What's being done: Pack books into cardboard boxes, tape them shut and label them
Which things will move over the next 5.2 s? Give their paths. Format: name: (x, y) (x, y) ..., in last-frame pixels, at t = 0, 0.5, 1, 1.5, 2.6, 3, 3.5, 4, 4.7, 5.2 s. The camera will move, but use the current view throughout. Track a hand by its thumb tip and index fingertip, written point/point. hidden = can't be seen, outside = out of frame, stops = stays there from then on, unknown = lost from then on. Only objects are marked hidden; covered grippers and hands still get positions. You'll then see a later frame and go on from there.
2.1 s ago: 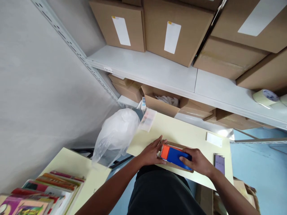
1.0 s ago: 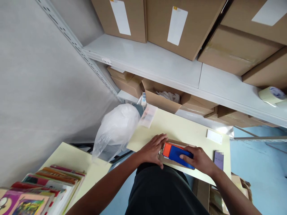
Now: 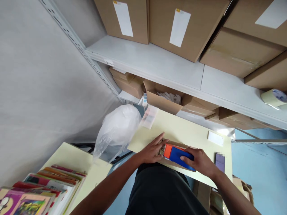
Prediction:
small cardboard box with white labels: (176, 155) (176, 156) (176, 156) (176, 156) (183, 158) (187, 154) (185, 154) (179, 152) stops
blue and orange tape dispenser: (179, 156) (179, 157) (179, 157) (180, 156) (190, 162) (195, 157) (197, 160) (186, 159) (186, 158) (190, 160)
left hand: (164, 159)/(169, 140) (164, 159)/(167, 141) (163, 157)/(166, 140) (162, 147)/(167, 140) (154, 147)/(157, 140) (174, 170)/(170, 142) (172, 165)/(176, 141) (169, 166)/(170, 140) (167, 145)/(170, 140) (167, 146)/(170, 140)
right hand: (181, 156)/(183, 157) (182, 157)/(184, 159) (182, 157)/(184, 158) (182, 156)/(185, 158) (192, 158)/(195, 160) (198, 155)/(200, 158) (200, 159)/(200, 161) (188, 158)/(188, 159) (188, 158)/(188, 159) (192, 159)/(194, 162)

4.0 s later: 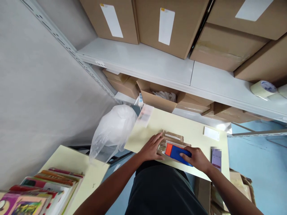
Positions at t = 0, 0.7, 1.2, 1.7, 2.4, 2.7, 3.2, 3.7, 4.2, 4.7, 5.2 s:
blue and orange tape dispenser: (179, 154) (179, 154) (183, 155) (187, 155) (205, 160) (204, 159) (205, 158) (201, 157) (201, 146) (198, 146) (198, 146)
left hand: (164, 162)/(164, 137) (161, 142)/(165, 137) (162, 143)/(165, 137) (161, 143)/(165, 137) (160, 142)/(164, 136) (166, 146)/(167, 136) (182, 161)/(190, 146) (180, 159)/(191, 153) (177, 160)/(190, 153) (184, 161)/(192, 148) (160, 144)/(158, 136)
right hand: (181, 153)/(182, 154) (182, 152)/(183, 154) (186, 154)/(188, 156) (193, 154)/(193, 156) (209, 160)/(213, 162) (208, 158)/(210, 161) (210, 159)/(211, 161) (204, 156)/(208, 158) (201, 151)/(200, 149) (199, 155)/(196, 150) (193, 156)/(192, 147)

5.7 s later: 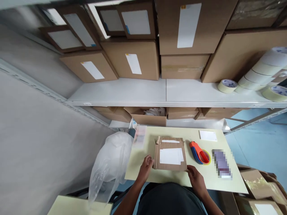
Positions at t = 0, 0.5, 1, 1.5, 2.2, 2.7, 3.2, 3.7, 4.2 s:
small cardboard box with white labels: (170, 154) (172, 153) (171, 161) (172, 160) (171, 160) (171, 160) (171, 160) (168, 157) (167, 157)
pinkish packet in translucent wrap: (139, 137) (139, 137) (139, 137) (139, 137) (141, 135) (142, 136) (128, 131) (173, 153) (172, 155)
left hand: (153, 159)/(152, 156) (157, 154)/(158, 150) (159, 162)/(157, 155) (155, 159)/(153, 153) (141, 138)/(136, 138) (143, 140)/(138, 137) (131, 133)/(127, 130) (161, 158)/(163, 153) (165, 158)/(168, 153)
right hand: (189, 170)/(187, 168) (185, 161)/(185, 157) (188, 167)/(186, 164) (184, 159)/(186, 151) (197, 168)/(201, 160) (197, 173)/(201, 165) (195, 169)/(195, 162) (182, 159)/(177, 150) (188, 157)/(185, 155)

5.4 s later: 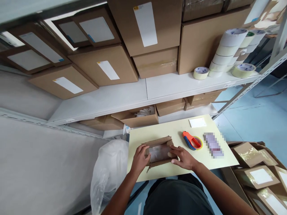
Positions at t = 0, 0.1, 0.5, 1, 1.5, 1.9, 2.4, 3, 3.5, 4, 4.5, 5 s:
small cardboard box with white labels: (159, 152) (160, 152) (159, 150) (160, 152) (161, 153) (162, 154) (163, 152) (166, 151) (162, 154) stops
blue and orange tape dispenser: (192, 141) (192, 141) (192, 141) (192, 141) (192, 141) (192, 141) (190, 139) (167, 149) (165, 151) (168, 150) (166, 150) (165, 151)
left hand: (149, 152)/(150, 146) (151, 154)/(153, 147) (146, 151)/(147, 142) (146, 153)/(148, 149) (145, 152)/(145, 151) (150, 156)/(148, 150) (148, 154)/(149, 149) (151, 150)/(151, 146) (149, 151)/(154, 151) (137, 155)/(141, 155) (140, 152)/(143, 154) (149, 150)/(152, 153)
right hand: (170, 162)/(169, 152) (171, 167)/(169, 154) (171, 160)/(170, 156) (171, 157)/(169, 146) (174, 154)/(173, 145) (174, 155)/(172, 145) (187, 141)/(190, 144) (169, 150)/(172, 152) (166, 152)/(170, 153) (169, 150)/(172, 150) (164, 150)/(170, 150) (164, 150)/(170, 151)

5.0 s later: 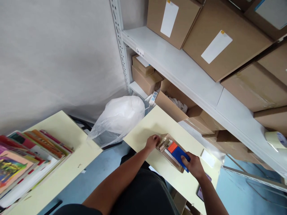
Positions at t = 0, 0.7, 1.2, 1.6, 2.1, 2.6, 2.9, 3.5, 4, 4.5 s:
small cardboard box with white labels: (172, 153) (171, 154) (174, 153) (176, 154) (179, 155) (180, 156) (179, 155) (183, 156) stops
blue and orange tape dispenser: (179, 155) (178, 155) (181, 153) (180, 154) (181, 151) (184, 156) (194, 164) (196, 169) (201, 175) (204, 180)
left hand: (160, 137)/(159, 141) (156, 139)/(157, 135) (163, 145)/(166, 136) (161, 144)/(164, 136) (165, 157)/(174, 135) (162, 152)/(172, 135) (162, 152)/(171, 135) (170, 164)/(183, 146) stops
right hand: (182, 156)/(184, 160) (181, 156)/(183, 160) (183, 154)/(184, 159) (183, 154)/(184, 159) (182, 150)/(183, 156) (183, 153)/(185, 157) (193, 162)/(195, 167) (197, 169)/(197, 172) (203, 175)/(202, 177) (207, 181)/(206, 184)

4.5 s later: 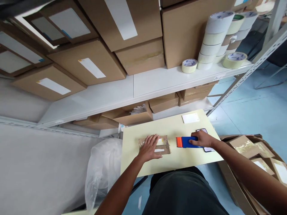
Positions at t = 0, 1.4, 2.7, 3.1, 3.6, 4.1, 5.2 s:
small cardboard box with white labels: (155, 146) (154, 148) (155, 148) (152, 150) (147, 150) (145, 147) (149, 142)
blue and orange tape dispenser: (188, 142) (185, 138) (185, 138) (185, 138) (185, 138) (178, 146) (177, 153)
left hand: (162, 157)/(159, 136) (163, 157)/(159, 139) (157, 152)/(151, 139) (141, 150)/(142, 152) (133, 151)/(135, 155) (134, 159)/(139, 160) (166, 145)/(166, 142)
right hand: (190, 141)/(194, 143) (168, 152)/(169, 139) (170, 150)/(169, 140) (168, 148)/(166, 142) (185, 143)/(184, 142) (183, 155)/(180, 150) (184, 162)/(180, 157)

